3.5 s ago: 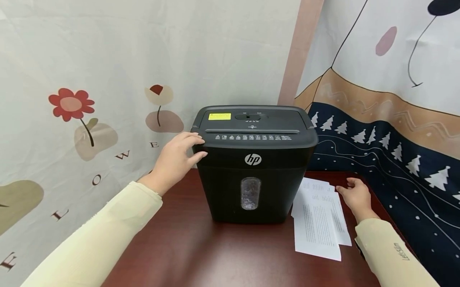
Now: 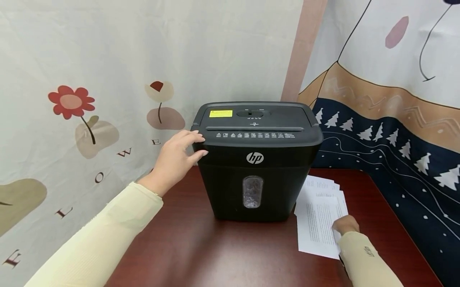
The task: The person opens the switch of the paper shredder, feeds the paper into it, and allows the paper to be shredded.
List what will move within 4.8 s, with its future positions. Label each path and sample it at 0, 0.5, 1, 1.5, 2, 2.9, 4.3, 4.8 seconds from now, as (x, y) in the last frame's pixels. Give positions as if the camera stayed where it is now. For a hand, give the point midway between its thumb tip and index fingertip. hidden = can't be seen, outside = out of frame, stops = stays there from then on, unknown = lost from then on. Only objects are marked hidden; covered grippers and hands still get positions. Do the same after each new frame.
printed white paper sheet: (318, 224) (319, 224) (320, 224) (321, 222) (327, 215) (337, 205) hidden hidden

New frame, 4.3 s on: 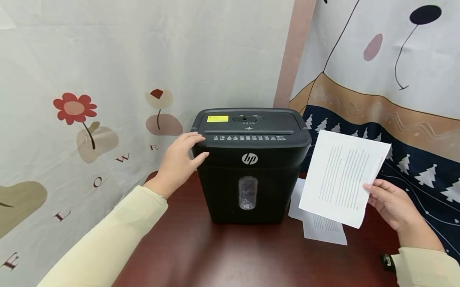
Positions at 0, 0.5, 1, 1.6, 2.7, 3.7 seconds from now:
printed white paper sheet: hidden hidden (329, 150) (301, 139) (270, 120) hidden
left hand: (199, 147) (204, 144) (209, 140) (227, 134) (230, 126) unknown

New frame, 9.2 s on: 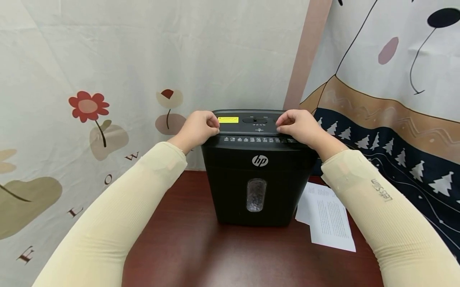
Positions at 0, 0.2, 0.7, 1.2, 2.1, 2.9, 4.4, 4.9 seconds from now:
left hand: (212, 130) (210, 129) (206, 132) (204, 139) (205, 149) stops
right hand: (272, 127) (276, 126) (291, 125) (316, 123) (337, 152) (348, 189) (347, 231) unknown

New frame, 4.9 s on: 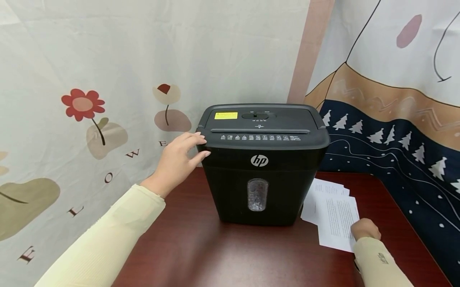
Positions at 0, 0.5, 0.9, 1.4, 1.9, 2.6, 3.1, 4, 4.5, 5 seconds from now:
printed white paper sheet: (338, 222) (338, 222) (339, 223) (340, 224) (342, 221) (349, 218) (351, 211) (361, 201) (367, 196) (384, 184)

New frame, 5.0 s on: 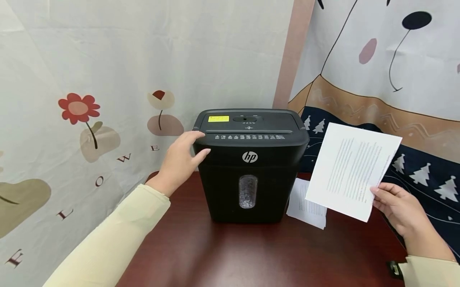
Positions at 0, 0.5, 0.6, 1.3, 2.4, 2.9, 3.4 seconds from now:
printed white paper sheet: (352, 171) (345, 156) (339, 151) (292, 139) (264, 111) (260, 97) (255, 91)
left hand: (200, 143) (212, 139) (217, 139) (237, 135) (225, 113) (220, 100) (217, 93)
right hand: (369, 189) (364, 174) (357, 169) (313, 153) (289, 129) (282, 115) (276, 108)

